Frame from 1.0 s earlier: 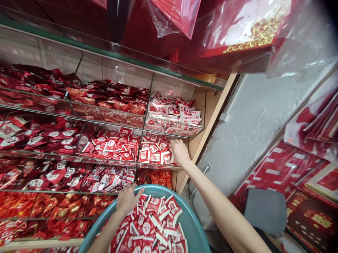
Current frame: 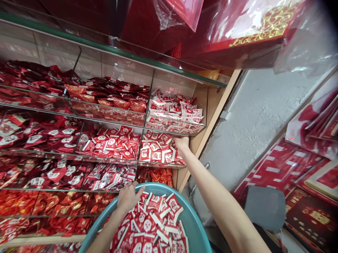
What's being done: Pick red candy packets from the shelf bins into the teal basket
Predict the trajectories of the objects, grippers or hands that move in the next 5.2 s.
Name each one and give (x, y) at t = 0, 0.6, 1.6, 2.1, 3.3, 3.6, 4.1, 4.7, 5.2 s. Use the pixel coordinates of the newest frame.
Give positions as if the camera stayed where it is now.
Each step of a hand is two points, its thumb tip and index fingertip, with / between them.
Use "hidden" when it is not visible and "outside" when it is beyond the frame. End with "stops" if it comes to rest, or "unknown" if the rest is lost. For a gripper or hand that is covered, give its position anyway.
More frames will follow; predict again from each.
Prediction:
teal plastic basket: (146, 225) (145, 231) (145, 229) (146, 226) (146, 224) (146, 226) (144, 232) (144, 236) (145, 232)
red and white candy packet: (173, 143) (169, 185) hidden hidden hidden hidden hidden hidden hidden
red and white candy packet: hidden hidden hidden hidden (171, 148) (170, 171) (174, 201) (186, 225) (184, 221)
right hand: (171, 135)/(172, 135) (180, 183)/(179, 183) (175, 229)/(171, 228) (178, 156)/(174, 154) (181, 150)/(176, 146) (183, 174)/(176, 167) (173, 195)/(175, 198) (191, 213)/(189, 217) (189, 214)/(187, 214)

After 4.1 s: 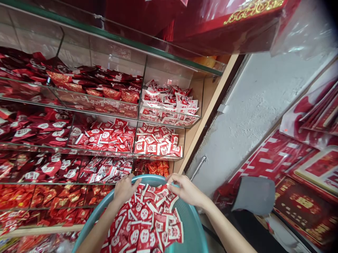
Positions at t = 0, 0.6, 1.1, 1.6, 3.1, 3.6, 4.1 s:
teal plastic basket: (140, 221) (140, 223) (142, 220) (142, 216) (144, 208) (142, 219) (141, 220)
red and white candy packet: (168, 191) (180, 213) (179, 209) hidden hidden hidden hidden
red and white candy packet: hidden hidden hidden hidden hidden (145, 137) (172, 198)
right hand: (167, 186)/(169, 188) (185, 202)/(183, 206) (184, 203)/(181, 202) (185, 199)/(182, 201) unknown

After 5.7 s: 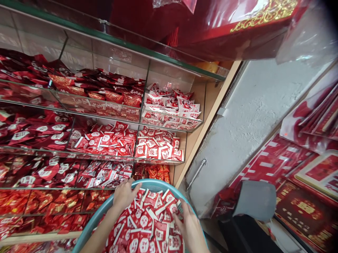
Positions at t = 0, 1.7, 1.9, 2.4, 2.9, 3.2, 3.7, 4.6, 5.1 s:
teal plastic basket: (142, 223) (144, 215) (144, 214) (144, 215) (143, 215) (143, 216) (143, 218) (142, 228) (141, 229)
red and white candy packet: hidden hidden hidden hidden hidden (150, 143) (151, 144) (160, 149) (163, 224)
right hand: (178, 213)/(178, 199) (151, 128)/(151, 126) (149, 129)/(149, 126) (145, 130)/(147, 127) (146, 128)/(144, 126) (155, 138)/(147, 138) (155, 146)/(147, 141) (160, 156)/(157, 144) (167, 233)/(162, 215)

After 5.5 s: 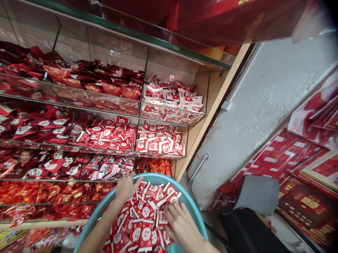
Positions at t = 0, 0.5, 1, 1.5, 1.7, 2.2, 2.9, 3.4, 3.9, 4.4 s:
teal plastic basket: (143, 219) (144, 218) (144, 214) (145, 212) (145, 212) (145, 212) (144, 215) (142, 221) stops
red and white candy packet: hidden hidden hidden hidden hidden (168, 133) (158, 145) (172, 192) (172, 201) hidden
right hand: (166, 226)/(164, 212) (163, 215)/(164, 210) (162, 212)/(165, 211) (173, 138)/(172, 137) (171, 131)/(171, 133) (172, 132)/(172, 132) (169, 139)/(165, 143) (182, 186)/(182, 194) (180, 213)/(173, 204) (173, 210)/(166, 202)

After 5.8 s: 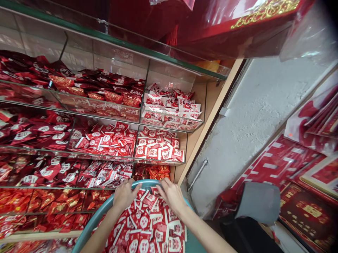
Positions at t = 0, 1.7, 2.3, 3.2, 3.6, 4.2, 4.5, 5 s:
teal plastic basket: (142, 223) (143, 225) (140, 233) (141, 231) (141, 230) (141, 228) (141, 227) (142, 225)
red and white candy packet: hidden (159, 137) (168, 189) (166, 202) (164, 202) stops
right hand: (158, 187)/(159, 187) (158, 128)/(157, 130) (180, 186)/(178, 191) (167, 190)/(168, 194) (164, 191)/(164, 196) (162, 191)/(161, 196) (162, 190)/(160, 193) (169, 177)/(165, 178)

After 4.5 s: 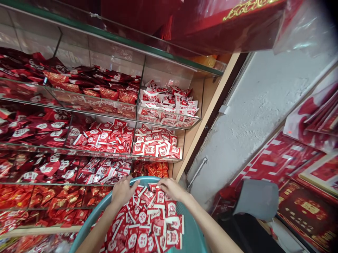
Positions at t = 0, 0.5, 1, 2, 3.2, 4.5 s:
red and white candy packet: hidden hidden hidden hidden (169, 142) (181, 205)
right hand: (160, 186)/(157, 189) (166, 173)/(162, 175) (173, 152)/(169, 144) (174, 145)/(175, 142) (170, 132)/(168, 135) (187, 217)/(181, 213)

